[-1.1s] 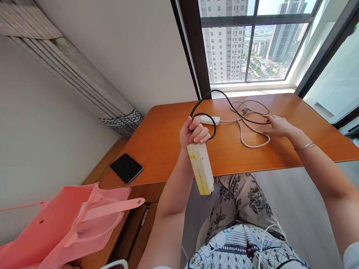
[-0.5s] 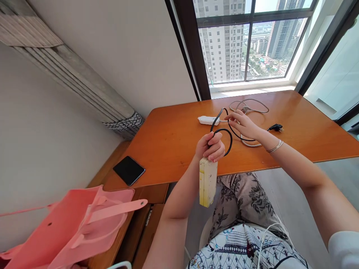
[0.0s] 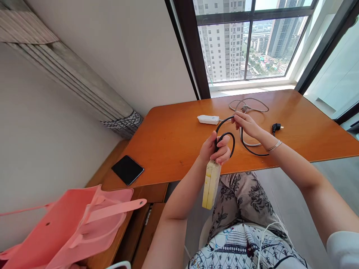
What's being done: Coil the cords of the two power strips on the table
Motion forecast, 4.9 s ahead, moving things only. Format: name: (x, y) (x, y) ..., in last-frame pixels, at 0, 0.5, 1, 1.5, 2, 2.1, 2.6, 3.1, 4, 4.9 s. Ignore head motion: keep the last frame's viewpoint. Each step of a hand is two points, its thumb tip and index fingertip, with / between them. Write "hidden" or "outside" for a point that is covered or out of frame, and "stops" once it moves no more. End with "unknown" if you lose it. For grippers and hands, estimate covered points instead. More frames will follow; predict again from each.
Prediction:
yellowed power strip with black cord: (211, 184) (215, 180) (217, 178) (225, 162) (221, 153) (221, 152) (223, 151) (227, 152) (235, 153) (231, 146)
left hand: (211, 125)/(216, 144) (208, 122)/(214, 142) (216, 128)/(213, 142) (219, 108)/(223, 122) (222, 101)/(223, 113) (221, 98)/(221, 114) (203, 93)/(210, 115) (202, 99)/(209, 120) (210, 107)/(219, 126) (205, 107)/(212, 113)
right hand: (233, 115)/(232, 123) (233, 124)/(234, 133) (233, 128)/(229, 136) (237, 108)/(237, 118) (237, 105)/(237, 114) (238, 104)/(237, 112) (240, 117)/(230, 122) (237, 116)/(232, 128) (231, 132)/(229, 133) (255, 138)/(253, 138)

